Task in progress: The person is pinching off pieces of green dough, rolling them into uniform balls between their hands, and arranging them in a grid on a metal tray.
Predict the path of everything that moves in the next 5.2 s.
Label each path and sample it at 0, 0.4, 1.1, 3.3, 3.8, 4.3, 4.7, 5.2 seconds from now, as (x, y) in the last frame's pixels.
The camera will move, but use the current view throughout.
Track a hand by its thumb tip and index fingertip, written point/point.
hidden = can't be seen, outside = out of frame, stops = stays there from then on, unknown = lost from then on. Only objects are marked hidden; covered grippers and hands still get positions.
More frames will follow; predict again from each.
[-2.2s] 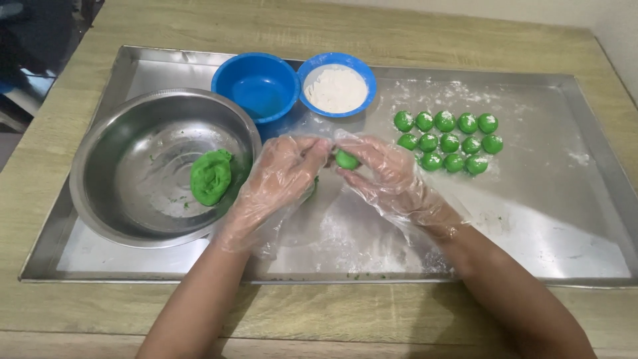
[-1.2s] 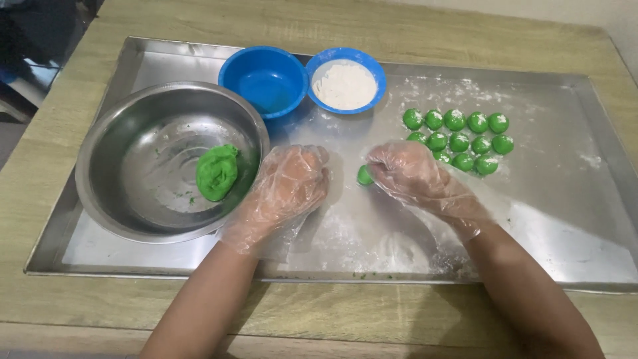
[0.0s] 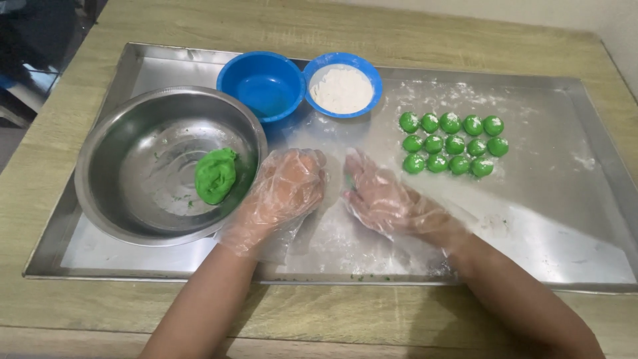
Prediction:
small green dough ball: (352, 182) (356, 183) (363, 185) (355, 166) (355, 188) (353, 180) (352, 174) (357, 199)
left hand: (301, 173)/(301, 192) (324, 176)/(314, 186) (298, 163)/(286, 162) (293, 168)/(283, 169) (296, 167)/(287, 166) stops
right hand: (365, 173)/(355, 166) (341, 230)/(342, 183) (394, 197)/(370, 178) (361, 155)/(353, 153) (377, 194)/(350, 162) (349, 197)/(340, 160) (343, 208)/(343, 160) (347, 202)/(334, 176)

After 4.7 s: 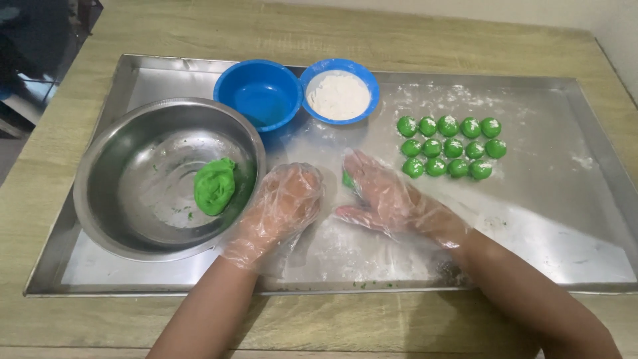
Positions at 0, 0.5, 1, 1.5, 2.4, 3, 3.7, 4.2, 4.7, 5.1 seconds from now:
small green dough ball: (349, 178) (354, 205) (354, 184) (356, 178) (350, 180) (352, 177) (355, 179) (350, 166) stops
left hand: (291, 174)/(284, 173) (293, 173)/(286, 172) (289, 172)/(284, 176) (316, 175)/(308, 171) (362, 195)/(358, 164) (370, 192)/(366, 161) (331, 189)/(320, 181) (286, 177)/(284, 194) (288, 177)/(285, 182) (308, 197)/(304, 205)
right hand: (341, 213)/(340, 165) (343, 208)/(330, 182) (359, 180)/(350, 164) (355, 182)/(352, 169) (361, 179)/(342, 164) (365, 171)/(348, 168) (358, 178)/(348, 167) (340, 185)/(343, 157) (325, 185)/(330, 178) (354, 187)/(348, 142)

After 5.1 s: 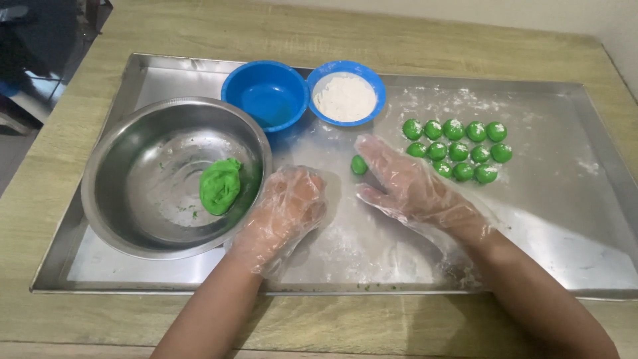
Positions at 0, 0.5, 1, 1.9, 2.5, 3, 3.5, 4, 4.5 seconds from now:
small green dough ball: (359, 165) (349, 180) (338, 188) (358, 198) (370, 192) (372, 178) (368, 176) (372, 162) (357, 163)
left hand: (314, 197)/(309, 205) (311, 197)/(308, 209) (307, 200)/(305, 211) (308, 199)/(307, 208) (301, 202)/(303, 212) (311, 196)/(309, 206) (309, 198)/(306, 208) (286, 195)/(294, 216) (310, 203)/(306, 214)
right hand: (360, 188)/(355, 144) (361, 194)/(372, 189) (353, 211)/(333, 169) (374, 187)/(354, 175) (379, 183)/(363, 176) (388, 185)/(363, 172) (383, 186)/(361, 162) (373, 177)/(377, 147) (365, 183)/(355, 149)

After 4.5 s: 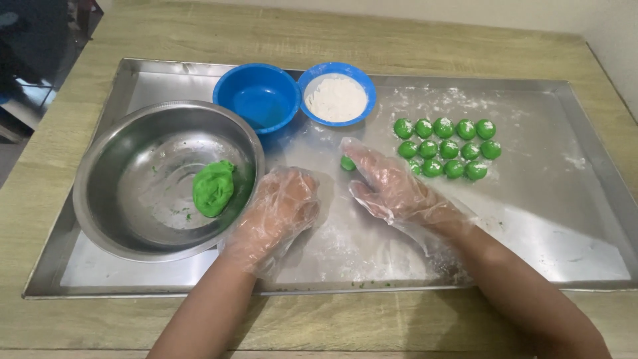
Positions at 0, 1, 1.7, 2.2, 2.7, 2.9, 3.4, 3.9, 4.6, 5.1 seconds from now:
small green dough ball: (348, 162) (337, 198) (362, 174) (525, 171) (524, 160) (533, 162) (528, 165) (523, 167) (509, 169) (509, 169)
soft piece of green dough: hidden hidden hidden hidden hidden (319, 207) (304, 212) (339, 195) (337, 178) (334, 165)
left hand: (303, 203)/(300, 214) (304, 199)/(302, 210) (302, 197)/(298, 206) (322, 198)/(309, 197) (336, 207)/(324, 199) (332, 215)/(319, 205) (298, 205)/(298, 209) (348, 201)/(333, 197) (323, 183)/(327, 172) (338, 175)/(351, 152)
right hand: (357, 182)/(346, 148) (349, 195)/(327, 179) (363, 181)/(358, 159) (508, 155)/(528, 180) (532, 152)/(532, 157) (508, 156)/(591, 190) (530, 159)/(576, 176) (518, 161)/(516, 180) (382, 169)/(375, 169) (358, 174)/(355, 162)

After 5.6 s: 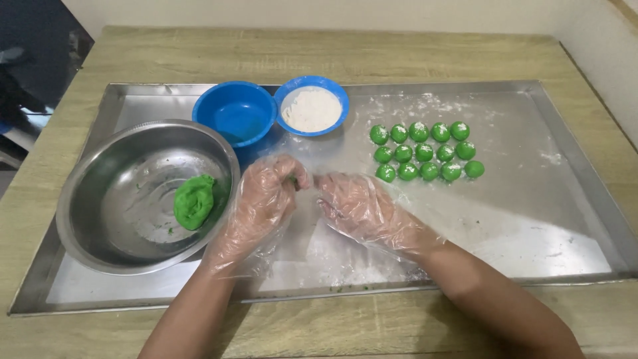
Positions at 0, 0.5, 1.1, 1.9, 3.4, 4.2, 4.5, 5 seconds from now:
soft piece of green dough: (294, 182) (292, 181) (280, 185) (307, 187) (341, 192) (327, 187) (323, 178) (322, 179)
left hand: (298, 172)/(304, 187) (309, 176)/(314, 158) (286, 185)/(300, 180) (297, 170)/(306, 158) (317, 170)/(305, 185) (333, 196)/(318, 183) (317, 186)/(319, 177) (302, 192)/(312, 185)
right hand: (326, 197)/(324, 182) (328, 200)/(329, 188) (320, 205)/(324, 191) (324, 201)/(318, 173) (343, 202)/(324, 191) (318, 193)/(334, 138) (326, 198)/(328, 146) (329, 185)/(318, 169)

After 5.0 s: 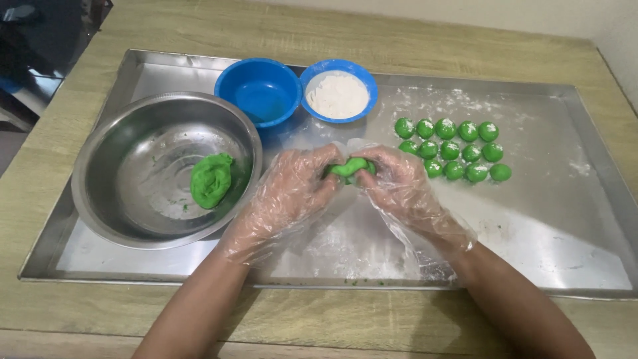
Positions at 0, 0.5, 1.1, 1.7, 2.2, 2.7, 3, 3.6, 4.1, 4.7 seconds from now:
soft piece of green dough: (350, 168) (351, 165) (348, 168) (337, 171) (331, 173) (320, 153) (314, 147) (314, 162) (312, 164) (296, 140)
left hand: (328, 179)/(339, 173) (324, 171)/(336, 172) (345, 168)/(340, 166) (319, 148)/(328, 167) (314, 144)/(323, 165) (296, 125)/(310, 136) (289, 122)/(300, 130) (298, 133)/(305, 143) (304, 133)/(303, 133) (305, 131)/(305, 145)
right hand: (355, 174)/(345, 156) (370, 165)/(361, 156) (352, 178)/(352, 157) (359, 180)/(347, 176) (356, 187)/(342, 188) (356, 188)/(350, 181) (355, 189)/(353, 179) (353, 221)/(344, 216) (361, 232)/(355, 237) (351, 217)/(337, 209)

